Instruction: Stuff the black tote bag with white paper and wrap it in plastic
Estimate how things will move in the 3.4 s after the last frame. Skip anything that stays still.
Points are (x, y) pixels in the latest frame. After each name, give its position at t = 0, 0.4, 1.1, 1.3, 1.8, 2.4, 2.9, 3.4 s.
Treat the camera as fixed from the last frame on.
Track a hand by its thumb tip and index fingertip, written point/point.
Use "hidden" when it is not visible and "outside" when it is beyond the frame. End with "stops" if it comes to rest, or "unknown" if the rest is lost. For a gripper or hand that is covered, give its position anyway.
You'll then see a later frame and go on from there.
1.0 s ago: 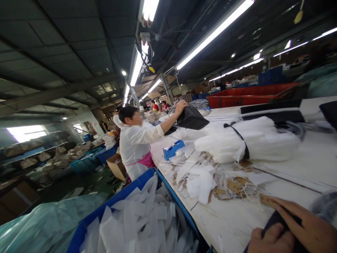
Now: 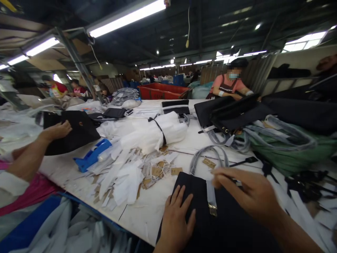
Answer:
brown cardboard tag: (209, 163) (208, 162) (197, 139) (169, 137) hidden hidden hidden hidden
left hand: (192, 209)/(193, 194) (191, 209)/(193, 193) (192, 209)/(193, 194) (194, 212)/(193, 194) (172, 172)/(175, 167) (168, 161)/(168, 155) (144, 176)/(142, 167) (200, 214)/(205, 198)
right hand: (216, 175)/(212, 169) (204, 157)/(207, 158) (192, 140)/(192, 141) (168, 134)/(167, 133) (183, 187)/(181, 176) (184, 187)/(182, 177) (182, 186)/(180, 177) (207, 188)/(200, 182)

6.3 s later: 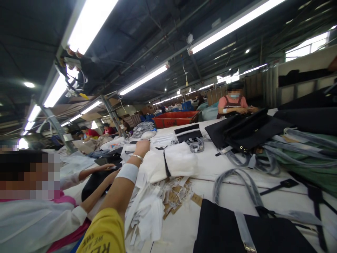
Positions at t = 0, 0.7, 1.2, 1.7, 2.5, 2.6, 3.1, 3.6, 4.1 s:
long white foam strip: (149, 144) (145, 113) (137, 111) (136, 121) (95, 114) (117, 127) (183, 165) (287, 217) (293, 245)
tied bundle of white foam strips: (168, 162) (168, 162) (173, 170) stops
left hand: (150, 148)/(148, 145) (154, 115)/(151, 117) (149, 117)/(144, 115) (146, 126)/(147, 122) (108, 117)/(96, 110) unknown

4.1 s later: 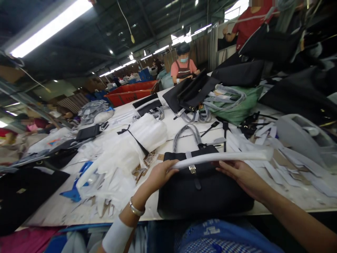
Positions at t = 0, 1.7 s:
left hand: (177, 170)/(180, 162) (165, 167)/(164, 165)

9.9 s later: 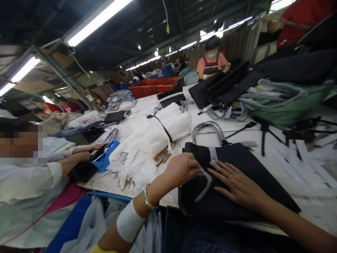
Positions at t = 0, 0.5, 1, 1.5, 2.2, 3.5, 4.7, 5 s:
long white foam strip: (206, 183) (231, 176) (250, 174) (245, 176) (240, 176) (222, 174) (242, 179) (249, 184)
left hand: (200, 172)/(201, 171) (228, 174)/(229, 177) (227, 176)/(226, 179) (226, 177)/(226, 180) (227, 177)/(227, 179) (226, 178)/(226, 177) (264, 174)/(260, 172) (269, 175)/(267, 175)
right hand: (216, 188)/(208, 170) (216, 188)/(211, 169) (298, 201)/(286, 194) (317, 180)/(307, 177) (314, 168)/(297, 164) (238, 185)/(222, 175) (224, 196)/(217, 187) (224, 195)/(221, 191)

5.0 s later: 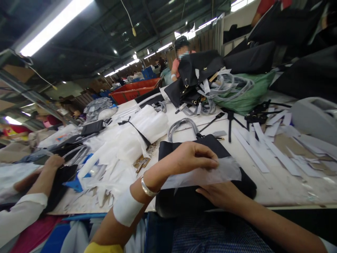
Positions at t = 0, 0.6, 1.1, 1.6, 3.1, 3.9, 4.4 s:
long white foam strip: (205, 174) (215, 168) (212, 170) (203, 175) (198, 172) (192, 175) (193, 174)
left hand: (216, 162)/(216, 163) (223, 162)/(224, 162) (220, 163)/(219, 163) (220, 164)/(219, 163) (168, 181)/(172, 178) (205, 190)/(206, 174) (208, 195)/(208, 175)
right hand: (198, 188)/(196, 183) (198, 191)/(189, 181) (203, 200)/(194, 197) (220, 163)/(223, 162) (223, 164)/(224, 166) (222, 164)/(224, 166) (209, 191)/(201, 171)

